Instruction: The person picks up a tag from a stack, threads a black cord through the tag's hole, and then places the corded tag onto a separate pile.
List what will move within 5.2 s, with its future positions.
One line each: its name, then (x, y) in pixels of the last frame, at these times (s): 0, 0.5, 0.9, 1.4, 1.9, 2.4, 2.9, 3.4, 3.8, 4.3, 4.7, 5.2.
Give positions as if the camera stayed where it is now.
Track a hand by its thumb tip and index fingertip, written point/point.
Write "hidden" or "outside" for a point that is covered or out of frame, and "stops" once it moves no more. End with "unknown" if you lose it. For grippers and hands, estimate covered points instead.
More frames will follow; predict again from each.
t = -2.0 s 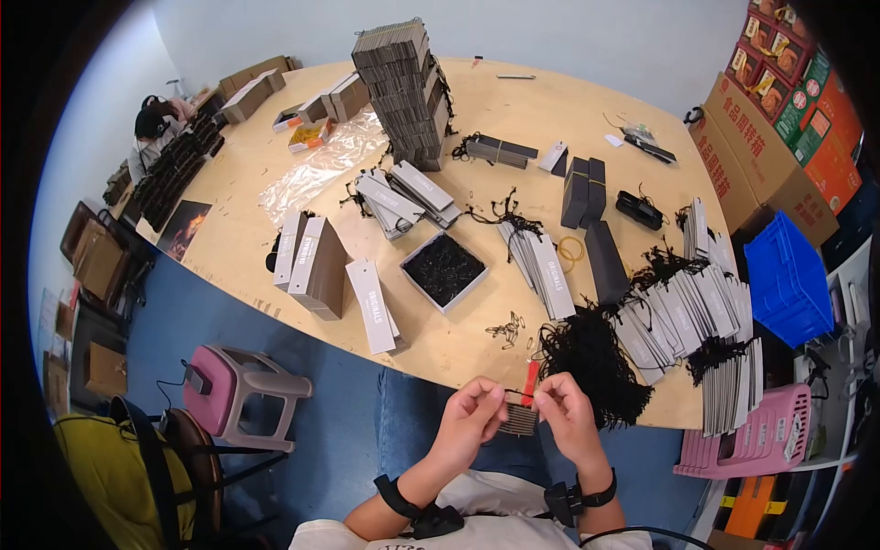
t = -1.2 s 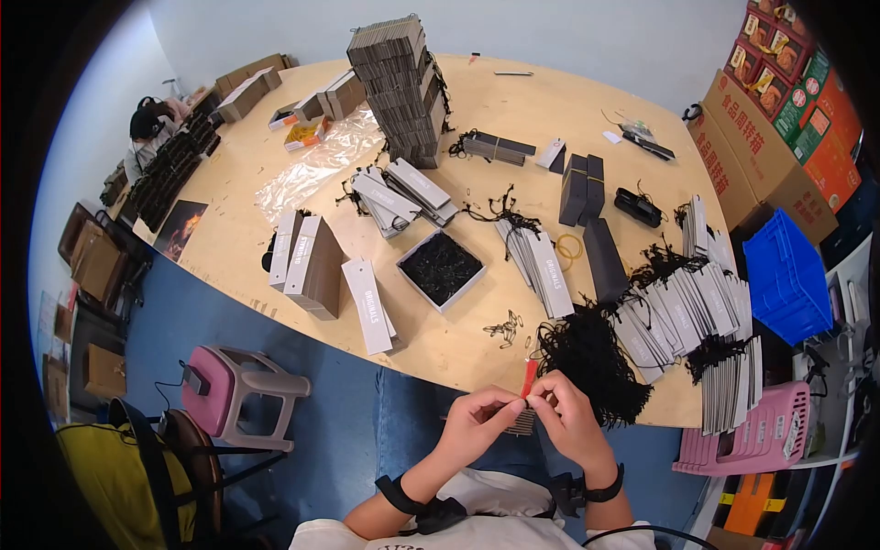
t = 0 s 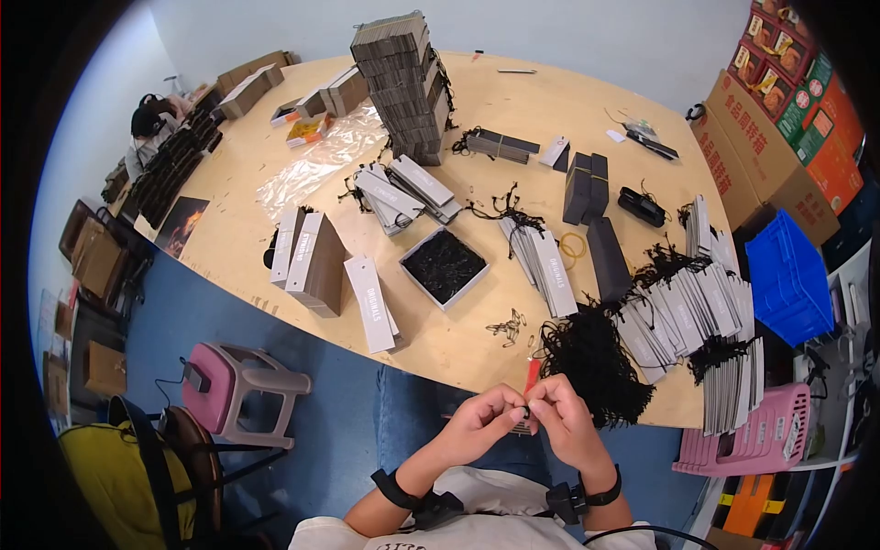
left hand: (523, 410)/(526, 411) (521, 419)/(526, 422) (518, 417)/(522, 416) (517, 402)/(517, 395) (514, 401)/(516, 393) (514, 401)/(513, 392) (514, 400)/(514, 394) (514, 403)/(516, 398) (516, 404)/(518, 399) stops

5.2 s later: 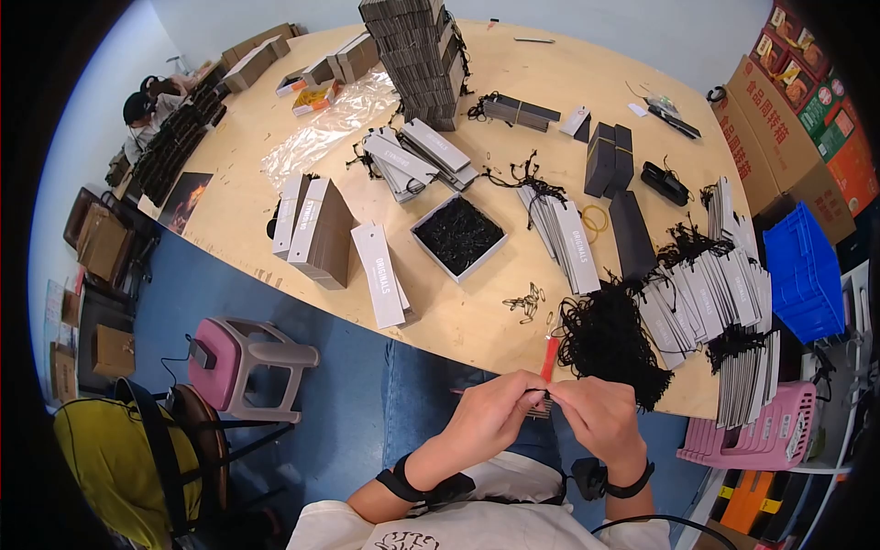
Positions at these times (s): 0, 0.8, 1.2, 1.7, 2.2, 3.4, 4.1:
right hand: (559, 397)/(556, 388) (557, 398)/(560, 389) (559, 400)/(558, 389) (559, 400)/(561, 391) (558, 398)/(564, 390) (577, 386)/(581, 381) (573, 379)/(579, 373)

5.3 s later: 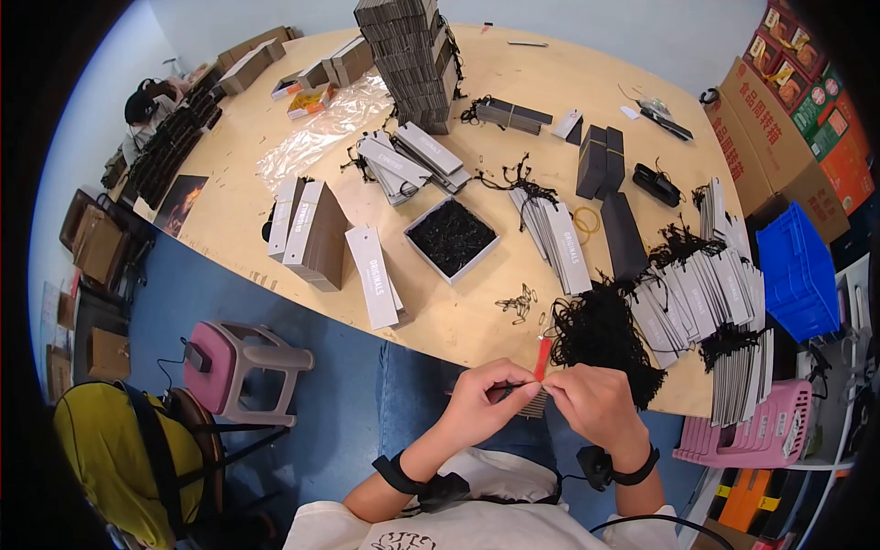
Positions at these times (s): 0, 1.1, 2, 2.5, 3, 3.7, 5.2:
left hand: (533, 387)/(533, 385) (530, 385)/(535, 372) (528, 385)/(534, 382) (518, 378)/(518, 385) (522, 385)/(522, 381) (519, 390)/(517, 378) (533, 397)/(532, 396)

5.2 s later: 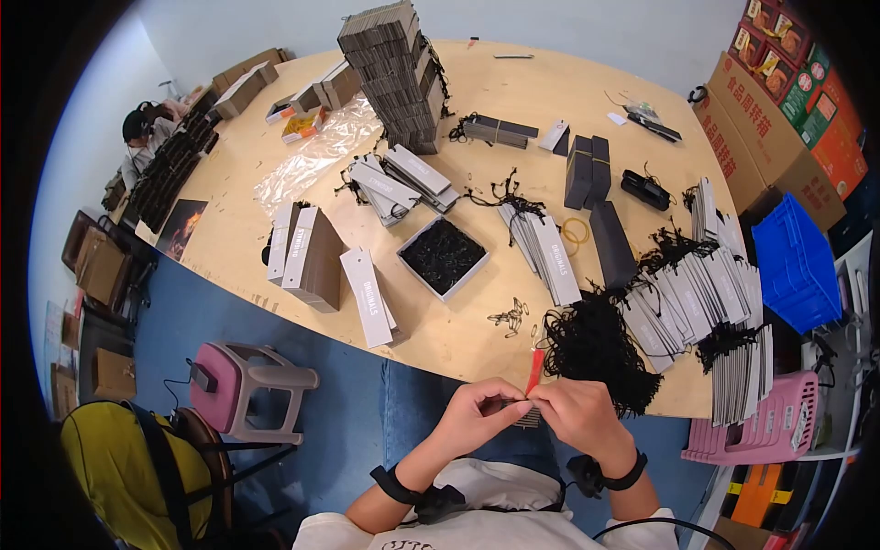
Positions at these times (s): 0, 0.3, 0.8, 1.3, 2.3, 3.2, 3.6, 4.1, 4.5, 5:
left hand: (525, 407)/(525, 406) (522, 401)/(525, 400) (520, 392)/(522, 397) (519, 383)/(514, 382) (523, 401)/(524, 402) (524, 408)/(525, 401) (524, 401)/(523, 395) (526, 397)/(522, 390) (523, 395)/(521, 390) (524, 407)/(524, 400)
right hand: (538, 401)/(540, 396) (535, 403)/(539, 396) (530, 397)/(529, 388) (529, 393)/(531, 385) (536, 401)/(541, 396) (539, 403)/(542, 398) (533, 404)/(542, 372) (534, 398)/(541, 366) (541, 393)/(544, 368) (541, 400)/(541, 393)

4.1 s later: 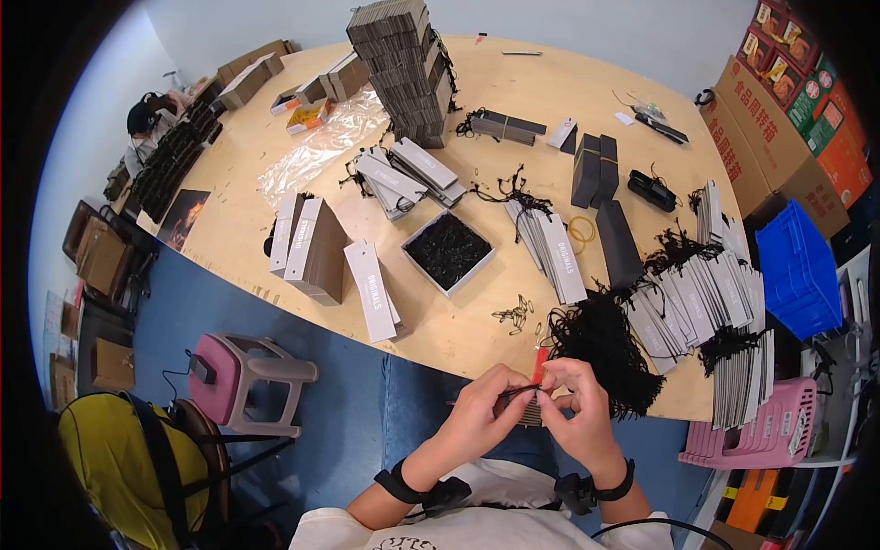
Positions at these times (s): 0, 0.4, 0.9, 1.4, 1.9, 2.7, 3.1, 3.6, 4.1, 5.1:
black cord: (527, 389) (525, 388) (524, 398) stops
left hand: (530, 396)/(526, 389) (527, 394)/(525, 389) (527, 406)/(528, 399) (526, 405)/(526, 400) (527, 406)/(527, 401) (527, 406)/(527, 399) (528, 411)/(526, 403) (527, 412)/(529, 408) (527, 417)/(529, 408) (521, 408)/(522, 402)
right hand: (538, 396)/(546, 364) (545, 392)/(549, 367) (545, 399)/(546, 392) (542, 397)/(546, 390) (543, 400)/(546, 394) (543, 399)/(546, 391) (548, 397)/(551, 388) (544, 405)/(544, 396) stops

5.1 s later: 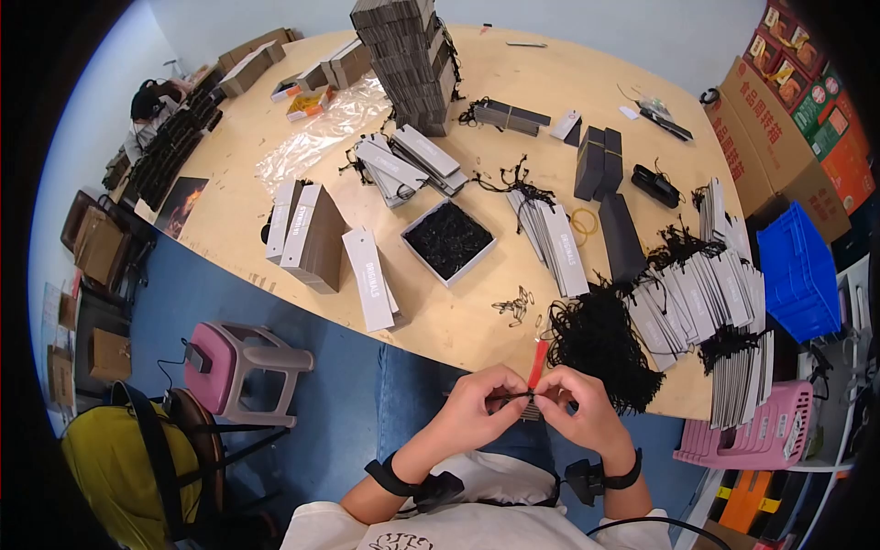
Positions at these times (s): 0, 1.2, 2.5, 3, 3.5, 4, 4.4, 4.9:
black cord: (523, 395) (522, 401) (522, 392) (521, 385) (529, 374) (534, 370) stops
left hand: (521, 402)/(521, 395) (529, 408)/(526, 399) (534, 399)/(534, 392) (537, 387)/(542, 380) (530, 382)/(534, 384) (528, 379)/(529, 371) (526, 382)/(529, 371) (528, 383)/(536, 366)
right hand: (536, 404)/(540, 394) (538, 403)/(543, 396) (543, 388)/(546, 381) (550, 374)/(553, 372) (547, 379)/(545, 361) (533, 381)/(539, 360) (535, 379)/(536, 367) (543, 373)/(546, 367)

